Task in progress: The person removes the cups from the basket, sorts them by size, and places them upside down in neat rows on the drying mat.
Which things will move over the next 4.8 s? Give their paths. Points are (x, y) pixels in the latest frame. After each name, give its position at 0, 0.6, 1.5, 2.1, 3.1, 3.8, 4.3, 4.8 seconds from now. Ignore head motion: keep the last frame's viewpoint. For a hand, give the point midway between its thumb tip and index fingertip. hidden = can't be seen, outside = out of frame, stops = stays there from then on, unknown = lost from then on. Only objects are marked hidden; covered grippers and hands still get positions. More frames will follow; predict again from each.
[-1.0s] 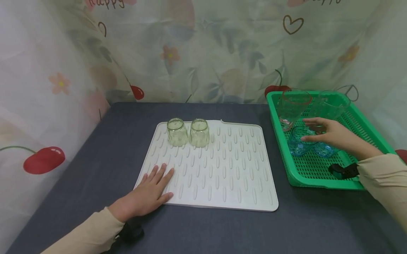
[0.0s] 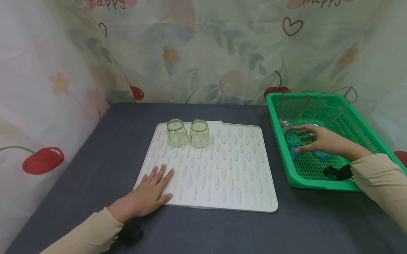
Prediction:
small blue glass: (297, 144) (304, 130) (288, 128) (249, 159) (228, 181) (227, 182) (227, 180) (225, 175)
right hand: (289, 138) (303, 124) (290, 124) (247, 156) (225, 179) (227, 178) (228, 177) (227, 183)

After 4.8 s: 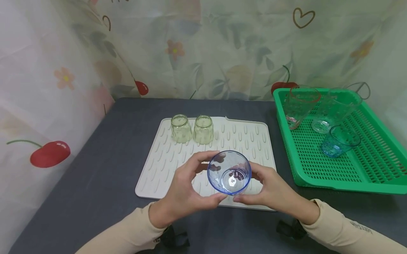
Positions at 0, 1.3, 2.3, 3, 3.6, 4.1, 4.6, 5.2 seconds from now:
small blue glass: (230, 174) (235, 164) (237, 129) (230, 127) (227, 131) stops
left hand: (223, 171) (220, 169) (181, 149) (183, 163) (184, 173) (185, 176) unknown
right hand: (231, 181) (250, 159) (242, 121) (230, 120) (226, 124) stops

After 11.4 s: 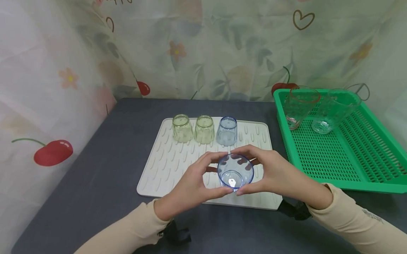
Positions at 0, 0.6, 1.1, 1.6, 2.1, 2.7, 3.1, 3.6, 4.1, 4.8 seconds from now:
small blue glass: (235, 172) (232, 170) (230, 169) (229, 168) (226, 167) (236, 162) (240, 160) (260, 126) (260, 117) (254, 125)
left hand: (229, 171) (225, 168) (223, 166) (223, 166) (219, 165) (217, 165) (221, 167) (204, 159) (186, 162) (183, 176)
right hand: (233, 171) (233, 167) (233, 168) (230, 171) (230, 172) (243, 162) (249, 153) (261, 118) (258, 108) (250, 117)

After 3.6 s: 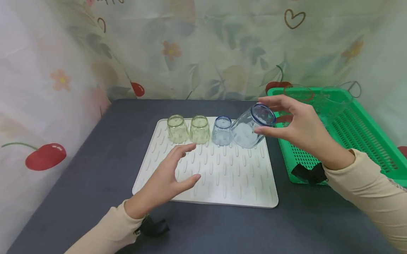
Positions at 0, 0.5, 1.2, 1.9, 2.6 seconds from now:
small blue glass: (253, 126) (253, 116) (248, 124) (246, 132) (247, 132)
left hand: (199, 159) (181, 162) (179, 177) unknown
right hand: (255, 118) (252, 108) (245, 117) (242, 125) (244, 126)

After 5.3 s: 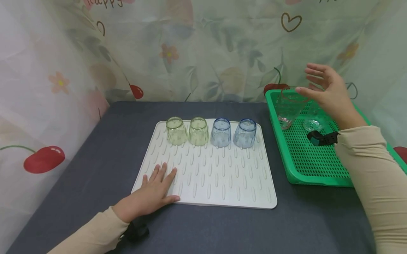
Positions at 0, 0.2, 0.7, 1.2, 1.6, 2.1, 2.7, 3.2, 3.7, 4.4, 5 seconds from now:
tall pink glass: (291, 109) (291, 109) (291, 109) (291, 109) (292, 108) (291, 109) (302, 105) (316, 81) (284, 104) (230, 156) (220, 169)
right hand: (297, 80) (299, 82) (292, 90) (292, 92) (293, 97) (290, 100) (301, 94) (318, 74) (286, 98) (232, 152) (221, 165)

